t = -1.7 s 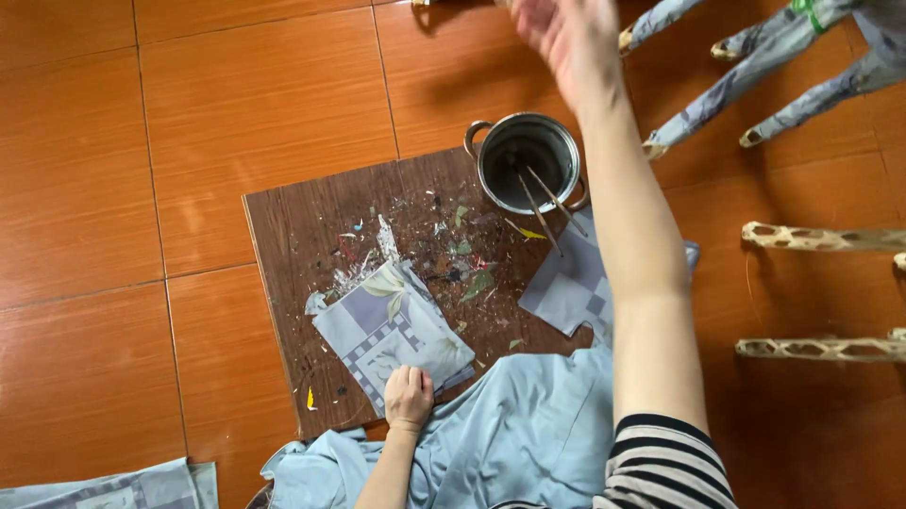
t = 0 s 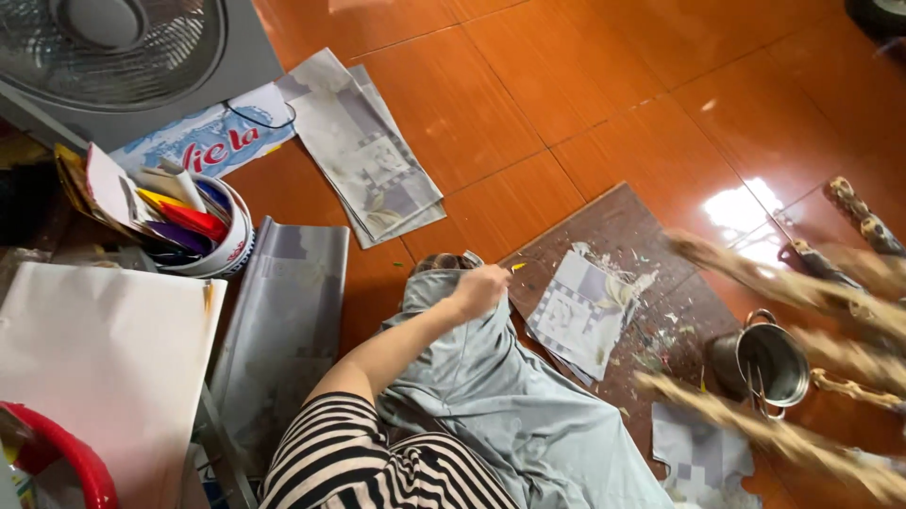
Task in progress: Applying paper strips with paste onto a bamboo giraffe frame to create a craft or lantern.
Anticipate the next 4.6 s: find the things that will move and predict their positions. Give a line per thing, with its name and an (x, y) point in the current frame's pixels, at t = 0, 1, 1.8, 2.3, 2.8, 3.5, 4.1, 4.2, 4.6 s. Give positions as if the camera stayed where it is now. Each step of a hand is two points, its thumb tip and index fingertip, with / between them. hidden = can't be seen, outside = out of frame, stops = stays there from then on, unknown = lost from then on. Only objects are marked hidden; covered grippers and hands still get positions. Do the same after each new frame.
bare woven bamboo animal frame: (828, 346) (561, 122) (570, 112) stops
notched grey patterned paper sheet: (702, 455) (702, 455) (702, 455) (702, 455) (702, 455) (733, 467) (725, 464) (725, 458) (723, 447)
left hand: (505, 290)/(506, 288) (496, 252)/(494, 251) (538, 342)/(543, 335) (529, 378)/(541, 365) (561, 331)/(575, 321) (566, 424)/(574, 461) (426, 298)/(434, 337) (392, 284)/(399, 318) (438, 332)/(451, 387)
right hand: (893, 434)/(877, 427) (529, 194)/(535, 193) (472, 367)/(474, 348) (583, 459)/(542, 457) (656, 452)/(652, 405) (690, 442)/(691, 441) (655, 425)/(677, 422) (656, 423)/(681, 419) (661, 411)/(673, 409)

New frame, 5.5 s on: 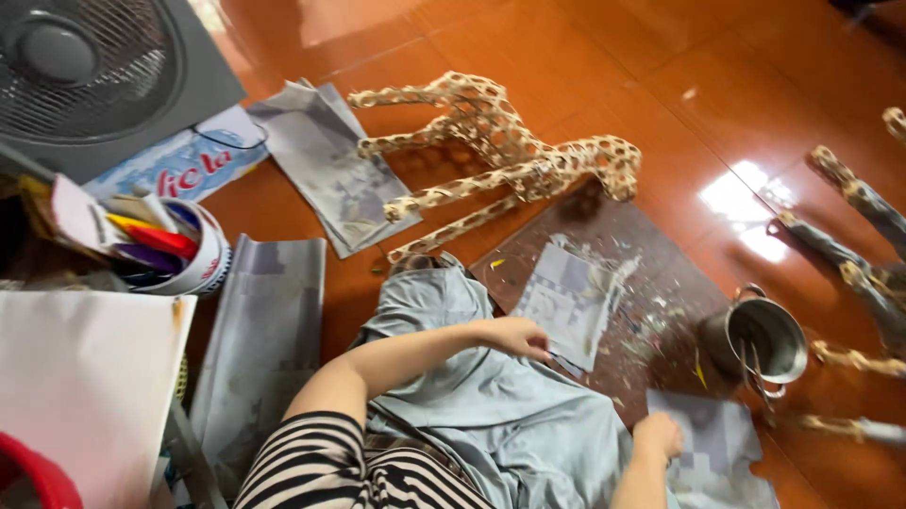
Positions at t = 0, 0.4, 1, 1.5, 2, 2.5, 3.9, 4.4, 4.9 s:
notched grey patterned paper sheet: (708, 450) (715, 431) (720, 436) (722, 440) (722, 441) (714, 440) (765, 448) (767, 408) (746, 396)
left hand: (547, 359)/(544, 357) (502, 317)/(500, 317) (503, 320)/(501, 321) (503, 320)/(502, 321) (503, 322)/(502, 322) (502, 321)/(501, 321) (479, 84)/(486, 23) unknown
right hand: (652, 420)/(657, 421) (659, 422)/(662, 422) (663, 423)/(671, 424) (667, 422)/(672, 428) (667, 427)/(671, 432) (676, 413)/(676, 426) (731, 459)/(747, 454) (757, 436)/(764, 435) (690, 408)/(693, 404)

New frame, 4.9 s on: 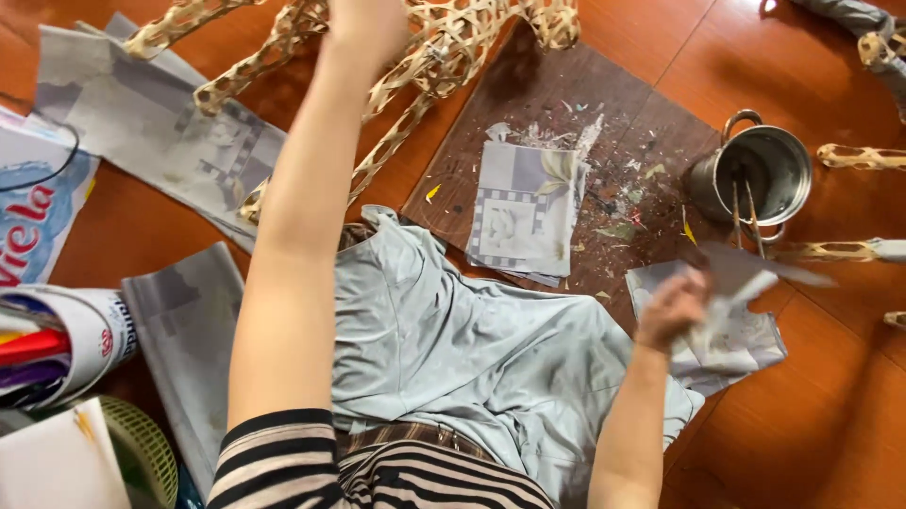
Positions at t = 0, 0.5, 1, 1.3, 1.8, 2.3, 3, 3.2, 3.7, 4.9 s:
notched grey patterned paper sheet: (743, 280) (552, 202) (543, 176) (536, 181) (537, 176) (529, 161) (525, 170) (525, 169) (522, 167) (532, 185)
thin paste brush stick: (736, 212) (736, 212) (736, 212) (736, 212) (750, 169) (749, 159) (721, 189) (719, 199) (668, 216) (595, 264)
left hand: (430, 32)/(420, 20) (480, 210)/(485, 204) (488, 195)/(490, 185) (484, 196)/(487, 188) (484, 196)/(486, 187) (480, 190)/(481, 176) (483, 194)/(487, 186) (482, 193)/(485, 187) (483, 195)/(486, 187) (490, 227)/(490, 208)
right hand: (681, 275)/(684, 267) (498, 236)/(493, 212) (502, 236)/(514, 211) (589, 205)/(598, 182) (737, 201)/(754, 193) (747, 194)/(748, 182) (712, 228)/(702, 222) (710, 230)/(702, 224) (647, 262)/(637, 250) (601, 314)/(599, 295)

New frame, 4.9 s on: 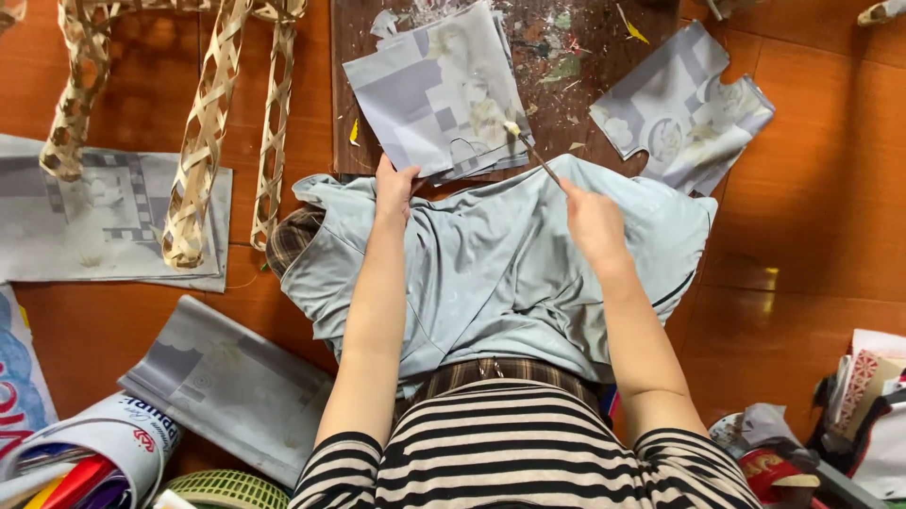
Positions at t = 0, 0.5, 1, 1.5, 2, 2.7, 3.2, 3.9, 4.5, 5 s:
thin paste brush stick: (535, 154) (540, 149) (525, 138) (506, 63) (441, 115) (438, 208) (454, 152) (400, 108) (404, 101) (494, 85)
left hand: (418, 166)/(408, 145) (413, 165)/(404, 143) (413, 169)/(404, 148) (425, 175)/(408, 150) (428, 174)/(405, 151) (396, 151)/(409, 148) (400, 159)/(408, 153) (396, 157)/(403, 155) stops
right hand: (565, 199)/(555, 180) (562, 194)/(555, 176) (551, 185)/(537, 162) (526, 133)/(519, 98) (485, 164)/(467, 137) (488, 241)/(472, 221) (497, 180)/(488, 161) (447, 140)/(429, 127) (453, 134)/(444, 123) (541, 112)/(533, 95)

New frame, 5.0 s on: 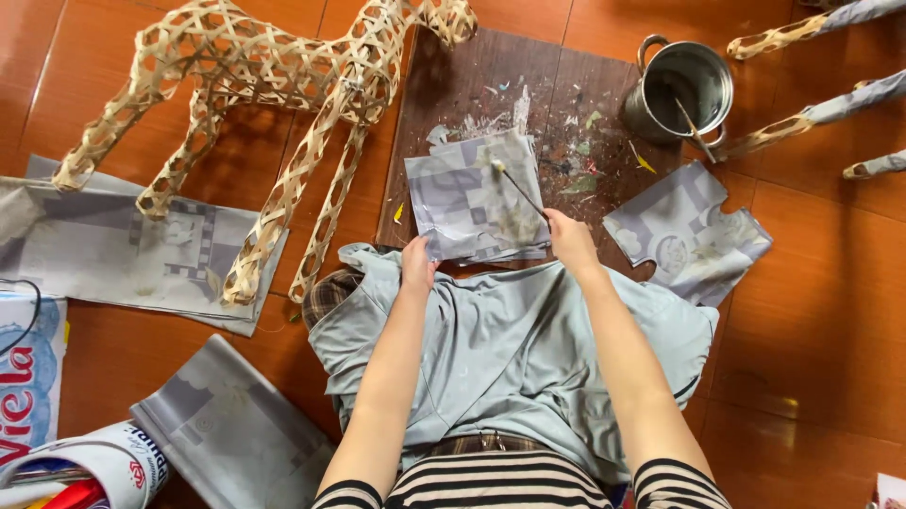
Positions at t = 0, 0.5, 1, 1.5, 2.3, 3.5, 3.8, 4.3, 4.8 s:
bare woven bamboo animal frame: (276, 68) (276, 68) (276, 68) (276, 68) (244, 48) (354, 196) (360, 235) (354, 263) (357, 250)
notched grey patterned paper sheet: (476, 195) (477, 201) (478, 211) (505, 275) (540, 266) (606, 285) (576, 230) (528, 219) (451, 219)
thin paste brush stick: (521, 191) (664, 122) (637, 140) stops
left hand: (425, 234)/(431, 231) (432, 232)/(439, 226) (459, 221)/(472, 222) (397, 278)/(404, 260) (280, 189)/(302, 178) (301, 264)/(313, 249) (360, 318)/(368, 295) (371, 334)/(378, 319) (330, 236)/(329, 212)
right hand: (558, 217)/(552, 203) (692, 141)/(680, 137) (521, 266)/(489, 276) (558, 289)/(558, 250) (596, 290)/(568, 245) (607, 319)/(591, 263) (549, 269)/(535, 256) (480, 260)/(483, 237) (404, 292)/(394, 244)

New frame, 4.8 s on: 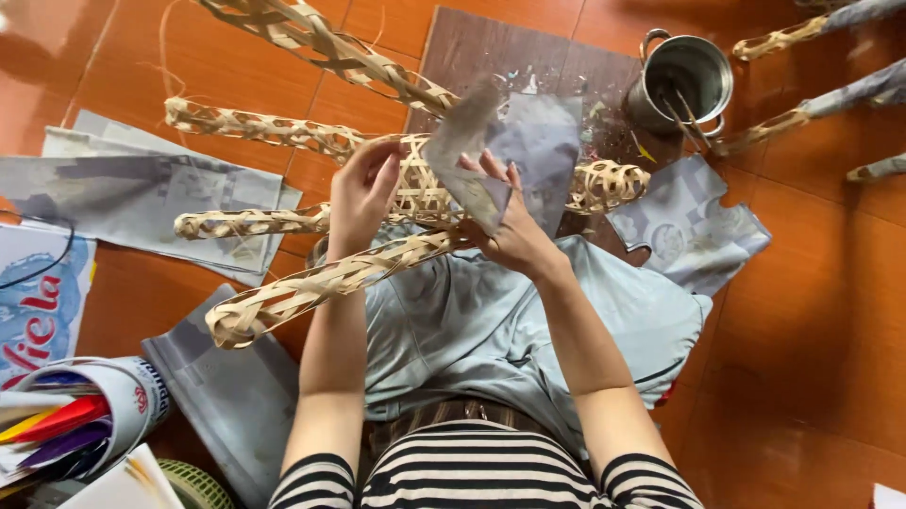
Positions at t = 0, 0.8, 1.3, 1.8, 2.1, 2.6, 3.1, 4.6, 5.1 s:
bare woven bamboo animal frame: (418, 184) (409, 175) (395, 172) (385, 180) (387, 191) (377, 192) (368, 202) (390, 202) (408, 201)
notched grey patterned paper sheet: (507, 156) (488, 171) (480, 163) (484, 174) (470, 177) (444, 183) (439, 191) (458, 200) (464, 196)
left hand: (398, 162)/(397, 145) (425, 152)/(421, 141) (426, 143)/(423, 148) (427, 144)/(424, 141) (421, 137)/(413, 129) (455, 121)/(462, 111) (448, 125)/(458, 116) (460, 143)/(470, 143) (455, 133)/(448, 148)
right hand: (458, 223)/(451, 180) (460, 219)/(448, 178) (556, 111)/(558, 116) (548, 130)/(553, 132) (464, 194)/(473, 146) (444, 214)/(455, 147) (443, 221)/(464, 150) (450, 216)/(447, 143) (450, 209)/(454, 140)

